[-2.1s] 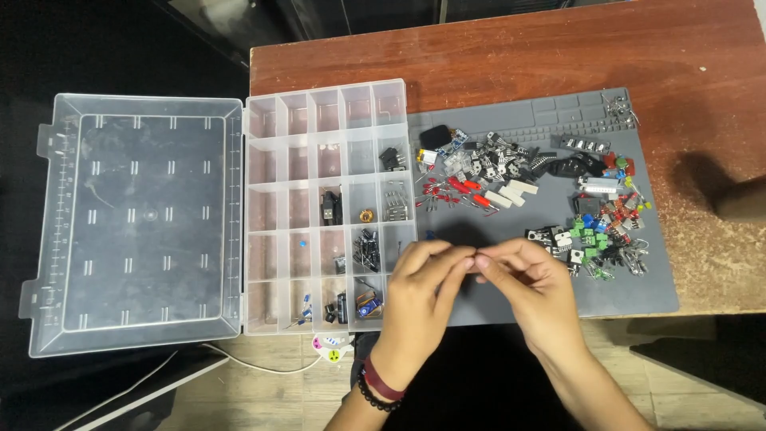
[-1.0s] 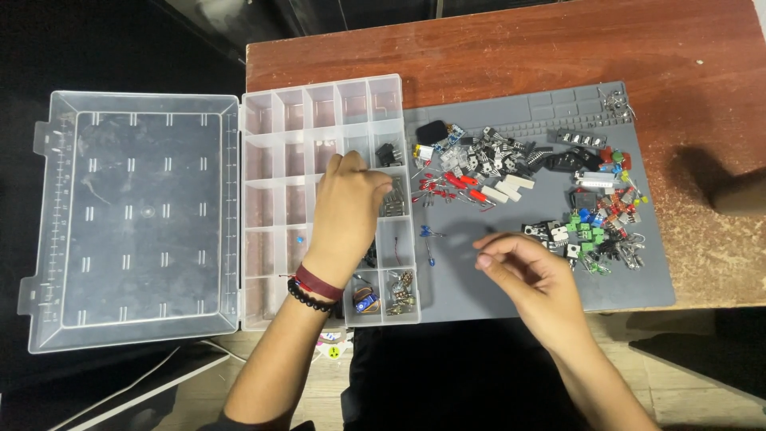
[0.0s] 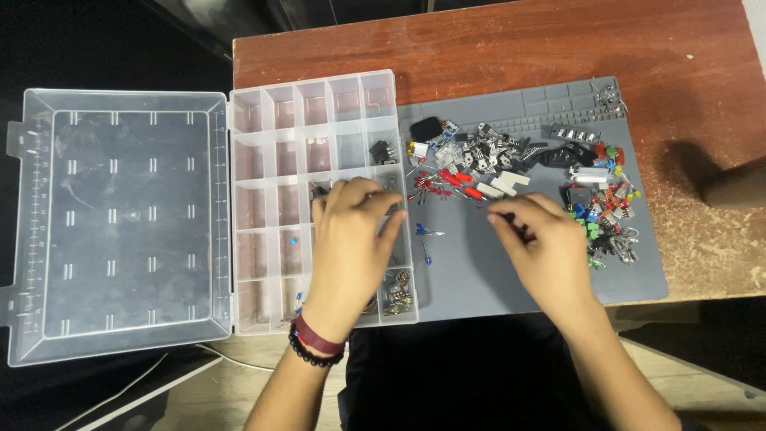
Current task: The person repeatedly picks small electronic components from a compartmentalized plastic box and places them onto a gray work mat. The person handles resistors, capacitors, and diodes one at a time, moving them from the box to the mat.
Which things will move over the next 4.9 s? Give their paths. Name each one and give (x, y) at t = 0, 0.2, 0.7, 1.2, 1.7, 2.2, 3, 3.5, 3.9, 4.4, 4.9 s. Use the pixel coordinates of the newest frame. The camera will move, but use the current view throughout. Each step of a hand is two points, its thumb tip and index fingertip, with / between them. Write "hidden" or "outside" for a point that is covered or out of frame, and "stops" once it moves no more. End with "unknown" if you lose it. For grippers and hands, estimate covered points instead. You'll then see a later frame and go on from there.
small diode with wire leads: hidden hidden (469, 200) (468, 216) (485, 245) (482, 252) (484, 251) (477, 250) (496, 247) (485, 250) (485, 247)
left hand: (403, 215)/(399, 205) (412, 227)/(408, 220) (443, 255)/(443, 240) (455, 252)/(457, 227) (478, 263)/(480, 259) (476, 260)/(473, 252) (472, 252)/(477, 252) (480, 258)/(483, 263) (489, 265)/(493, 241) (468, 251)/(477, 244) (478, 258)/(479, 244)
right hand: (496, 218)/(491, 210) (483, 207)/(475, 200) (477, 206)/(475, 196) (478, 219)/(475, 214) (493, 248)/(487, 236) (486, 264)/(475, 241) (490, 260)/(486, 250) (491, 260)/(479, 243) (501, 249)/(492, 227) (495, 261)/(493, 245) (492, 255)/(489, 245)

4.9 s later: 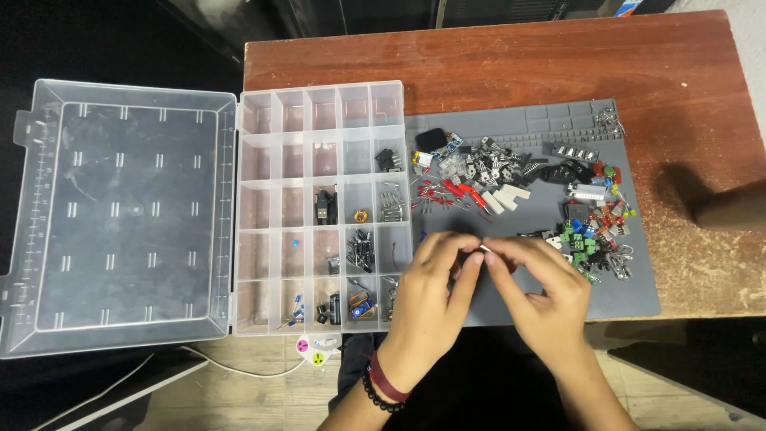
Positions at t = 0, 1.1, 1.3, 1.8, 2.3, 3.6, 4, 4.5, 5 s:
small diode with wire leads: (483, 248) (482, 250) (488, 248) (490, 252) (489, 251) (491, 252) (490, 252) (504, 243) (489, 248)
left hand: (476, 257)/(478, 245) (478, 253)/(468, 265) (478, 256)/(482, 252) (480, 257)/(486, 242) (478, 255)/(484, 240) (485, 259)/(488, 247) (475, 252)/(478, 248) (495, 262)/(487, 240) (478, 255)/(481, 243)
right hand: (490, 256)/(487, 246) (483, 269)/(485, 252) (494, 255)/(486, 240) (494, 266)/(490, 254) (498, 260)/(496, 251) (499, 256)/(499, 251) (490, 265)/(493, 244) (509, 253)/(515, 233) (492, 262)/(494, 257)

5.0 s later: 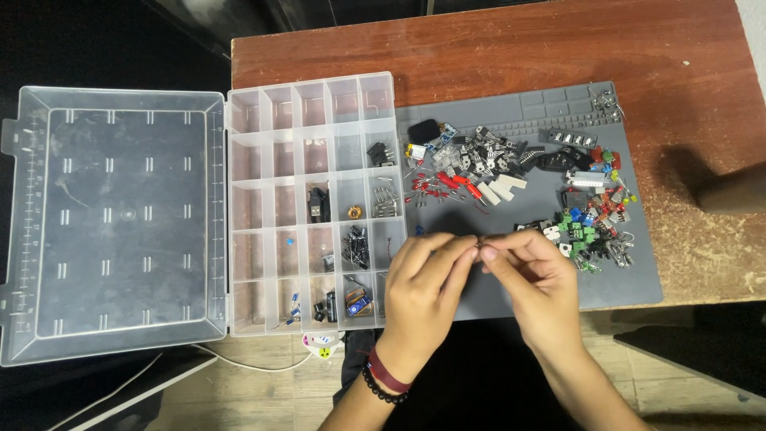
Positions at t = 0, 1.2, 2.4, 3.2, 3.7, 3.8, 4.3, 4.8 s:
small diode with wire leads: (481, 242) (495, 241) (472, 245) (384, 188) hidden hidden hidden hidden
left hand: (469, 250)/(471, 237) (467, 254)/(468, 240) (472, 250)/(467, 233) (378, 193)/(385, 176) (376, 206)/(384, 195) (385, 213)/(391, 204) (428, 238)/(435, 230) (447, 248)/(453, 244)
right hand: (485, 255)/(487, 250) (500, 249)/(511, 249) (482, 242)/(473, 252) (470, 230)/(480, 237) (468, 206)/(470, 193) (475, 202)/(474, 193) (458, 203)/(449, 193) (463, 212)/(462, 205)

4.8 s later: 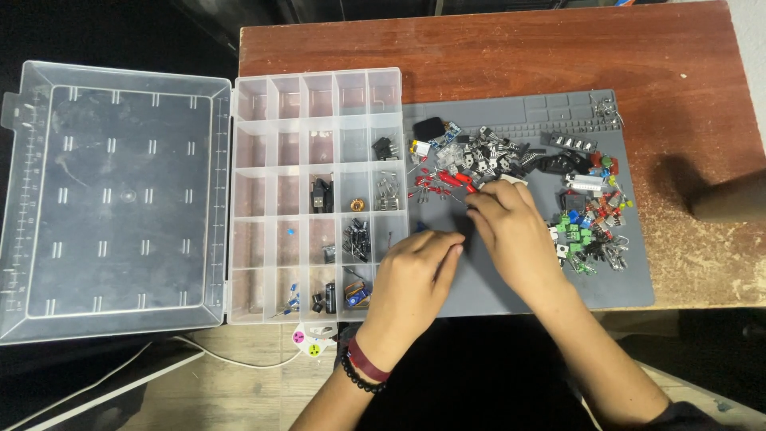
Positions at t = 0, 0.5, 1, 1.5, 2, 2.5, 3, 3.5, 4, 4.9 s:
small diode with wire leads: (464, 202) (468, 236) (470, 235) (471, 242) (462, 239) (470, 244) (462, 245) (467, 240) stops
left hand: (459, 245)/(465, 242) (469, 240)/(471, 228) (466, 238)/(475, 225) (461, 249)/(471, 234) (460, 248)/(461, 227) (457, 249)/(463, 238) (454, 241)/(454, 252) (464, 243)/(469, 238) (461, 248)/(466, 234) (460, 245)/(458, 252)
right hand: (472, 212)/(471, 204) (471, 229)/(468, 219) (477, 240)/(472, 237) (472, 250)/(477, 251) (476, 246)/(460, 238) (477, 248)/(474, 246) (466, 256)/(468, 253) (477, 242)/(470, 240) (486, 240)/(478, 223) (476, 247)/(469, 244)

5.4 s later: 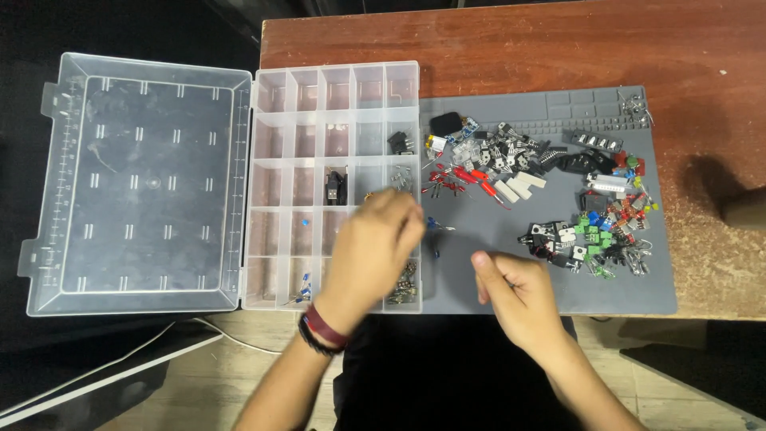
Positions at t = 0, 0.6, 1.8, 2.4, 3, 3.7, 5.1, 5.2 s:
small diode with wire leads: hidden hidden (473, 215) (483, 228) (485, 234) (484, 229) (488, 225) (494, 228)
left hand: (422, 207)/(418, 218) (392, 175)/(387, 167) (467, 215)/(469, 204) (473, 228)/(477, 220) (481, 236)/(483, 226) (479, 234)/(481, 218) (483, 232)/(483, 222) (481, 237)/(484, 225)
right hand: (475, 253)/(481, 301) (465, 229)/(472, 234) (476, 227)/(479, 216) (490, 229)/(488, 226) (496, 231)/(493, 229) (491, 234)/(491, 225) stops

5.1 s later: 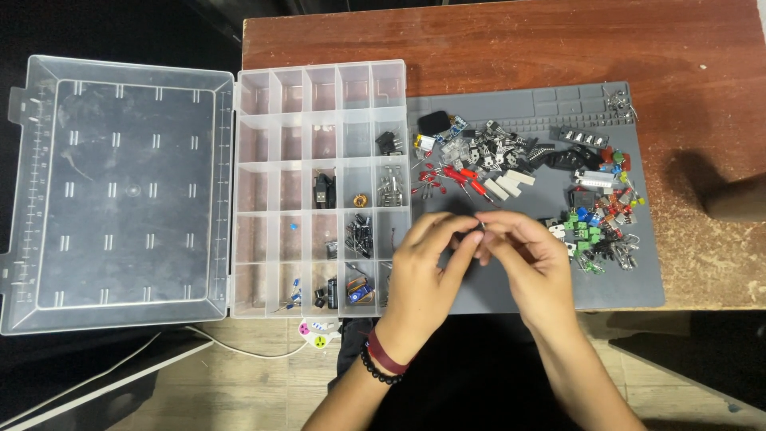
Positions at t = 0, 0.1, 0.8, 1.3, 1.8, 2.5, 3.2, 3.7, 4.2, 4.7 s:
small diode with wire leads: (481, 225) (487, 228) (476, 238) (467, 236) (395, 188) hidden hidden hidden hidden hidden
small diode with wire leads: hidden hidden hidden hidden hidden (420, 188) (480, 223) (489, 237) (480, 235) (480, 234)
left hand: (478, 233)/(477, 223) (475, 238)/(478, 225) (465, 246)/(472, 236) (458, 240)/(464, 234) (393, 188)/(394, 182) (393, 192)/(395, 180) (474, 236)/(481, 222) (491, 246)/(499, 221) (481, 238)/(471, 226) (469, 239)/(474, 229)
right hand: (488, 235)/(483, 220) (488, 234)/(486, 220) (477, 244)/(479, 245) (471, 244)/(472, 233) (451, 231)/(452, 224) (427, 194)/(424, 184) (482, 230)/(478, 223) (492, 232)/(490, 224) (482, 241)/(480, 232) (485, 241)/(485, 239)

